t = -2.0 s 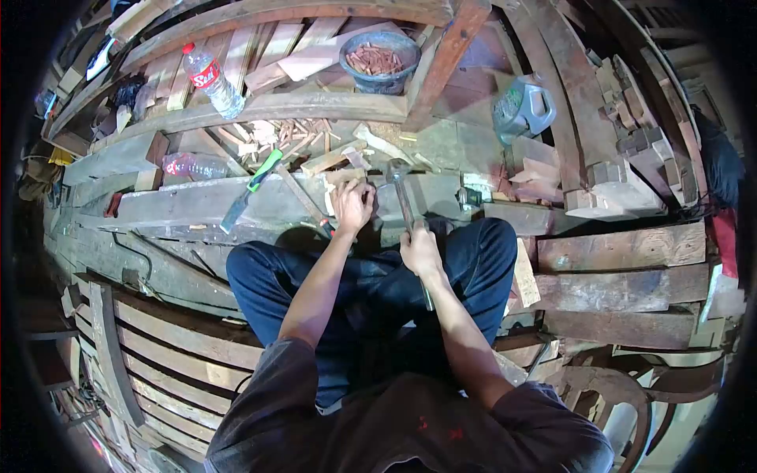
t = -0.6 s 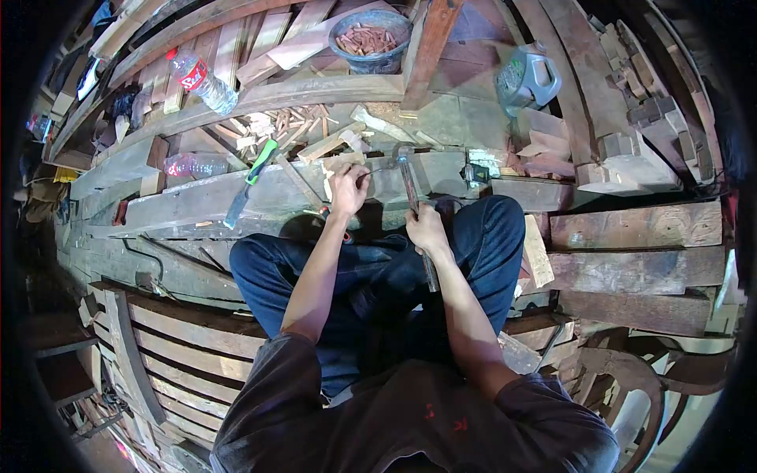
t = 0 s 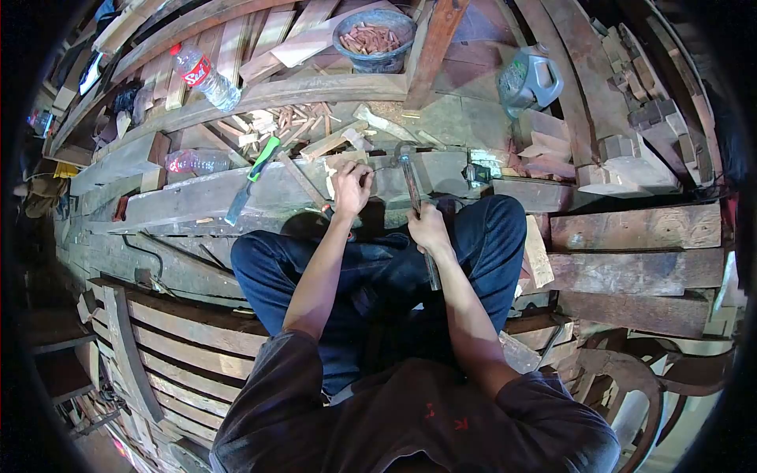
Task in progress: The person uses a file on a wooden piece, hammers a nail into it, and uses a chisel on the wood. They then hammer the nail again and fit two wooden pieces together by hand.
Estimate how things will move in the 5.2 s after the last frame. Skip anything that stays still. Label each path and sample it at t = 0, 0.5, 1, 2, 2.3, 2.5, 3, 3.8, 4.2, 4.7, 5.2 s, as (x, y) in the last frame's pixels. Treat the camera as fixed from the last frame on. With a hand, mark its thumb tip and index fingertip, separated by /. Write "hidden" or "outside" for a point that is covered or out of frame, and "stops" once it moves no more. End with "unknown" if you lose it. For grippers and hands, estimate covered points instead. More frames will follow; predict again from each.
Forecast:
claw hammer with metal handle: (416, 205) (410, 202) (408, 203) (407, 202) (407, 202) (407, 196) (406, 204) (405, 203) (410, 200) (403, 190) (408, 196)
right hand: (410, 210)/(415, 216) (405, 205)/(413, 213) (403, 205)/(413, 211) (401, 201)/(412, 209) (400, 206)/(412, 212) (401, 205)/(411, 210) (403, 207)/(415, 210) (399, 204)/(411, 210) (406, 204)/(418, 210) (398, 198)/(411, 204) (406, 205)/(417, 209)

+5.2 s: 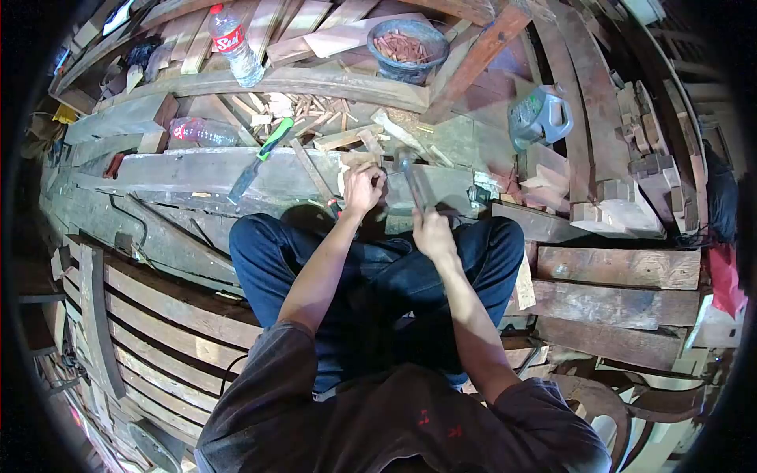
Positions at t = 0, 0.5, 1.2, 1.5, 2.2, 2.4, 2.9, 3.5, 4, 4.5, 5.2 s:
claw hammer with metal handle: (420, 205) (426, 201) (419, 205) (421, 203) (420, 207) (422, 204) (425, 202) (436, 208) stops
right hand: (417, 212)/(425, 218) (419, 204)/(429, 210) (416, 210)/(427, 216) (418, 208)/(427, 214) (418, 211)/(428, 218) (417, 212)/(428, 216) (420, 208)/(429, 215) (431, 207)/(432, 216) stops

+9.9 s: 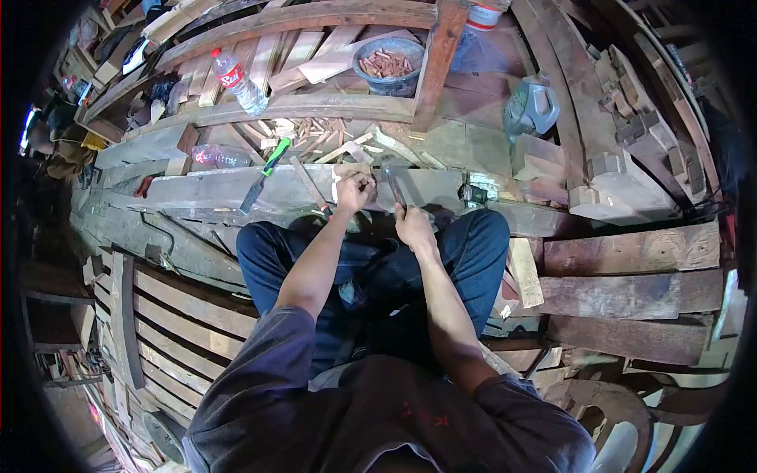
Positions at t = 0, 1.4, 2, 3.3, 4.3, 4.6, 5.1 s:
claw hammer with metal handle: (402, 207) (407, 197) (405, 195) (398, 205) (399, 205) (405, 205) (423, 199)
right hand: (400, 201)/(407, 213) (401, 200)/(411, 208) (400, 198)/(408, 208) (394, 208)/(403, 213) (394, 205)/(405, 212) (400, 206)/(407, 214) (417, 195)/(415, 212)

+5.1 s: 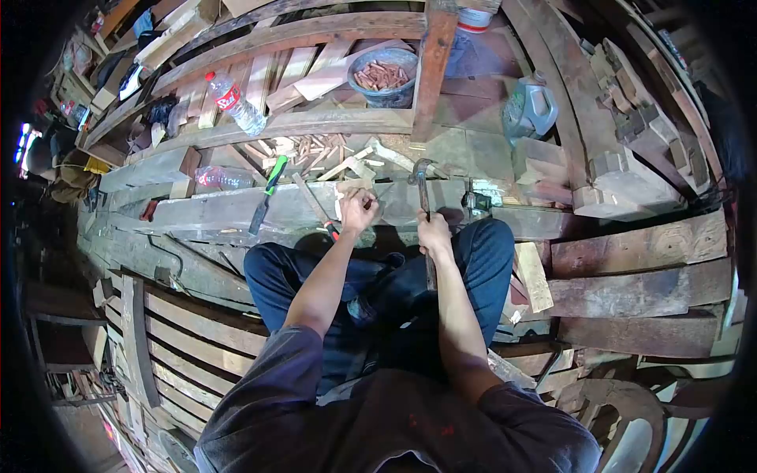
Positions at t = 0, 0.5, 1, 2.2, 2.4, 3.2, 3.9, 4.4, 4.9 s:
claw hammer with metal handle: (426, 213) (422, 212) (423, 223) (424, 216) (417, 211) (407, 218) (401, 224) stops
long thin metal nail: (381, 200) (381, 196) (397, 180) (407, 218) (398, 221) (376, 215) (386, 224) (380, 219) (365, 226)
left hand: (374, 203)/(372, 200) (376, 198)/(372, 198) (384, 193)/(387, 193) (412, 228)/(429, 249) (400, 231)/(417, 250) (369, 216)/(393, 212) (376, 219)/(386, 215) (378, 220)/(384, 218) (350, 216)/(354, 210)
right hand: (419, 209)/(418, 226) (415, 207)/(414, 218) (420, 209)/(415, 212) (419, 210)/(415, 214) (412, 210)/(410, 217) (405, 214)/(416, 205) (390, 218)/(393, 220) (388, 214)/(390, 222) (377, 227)/(382, 234)

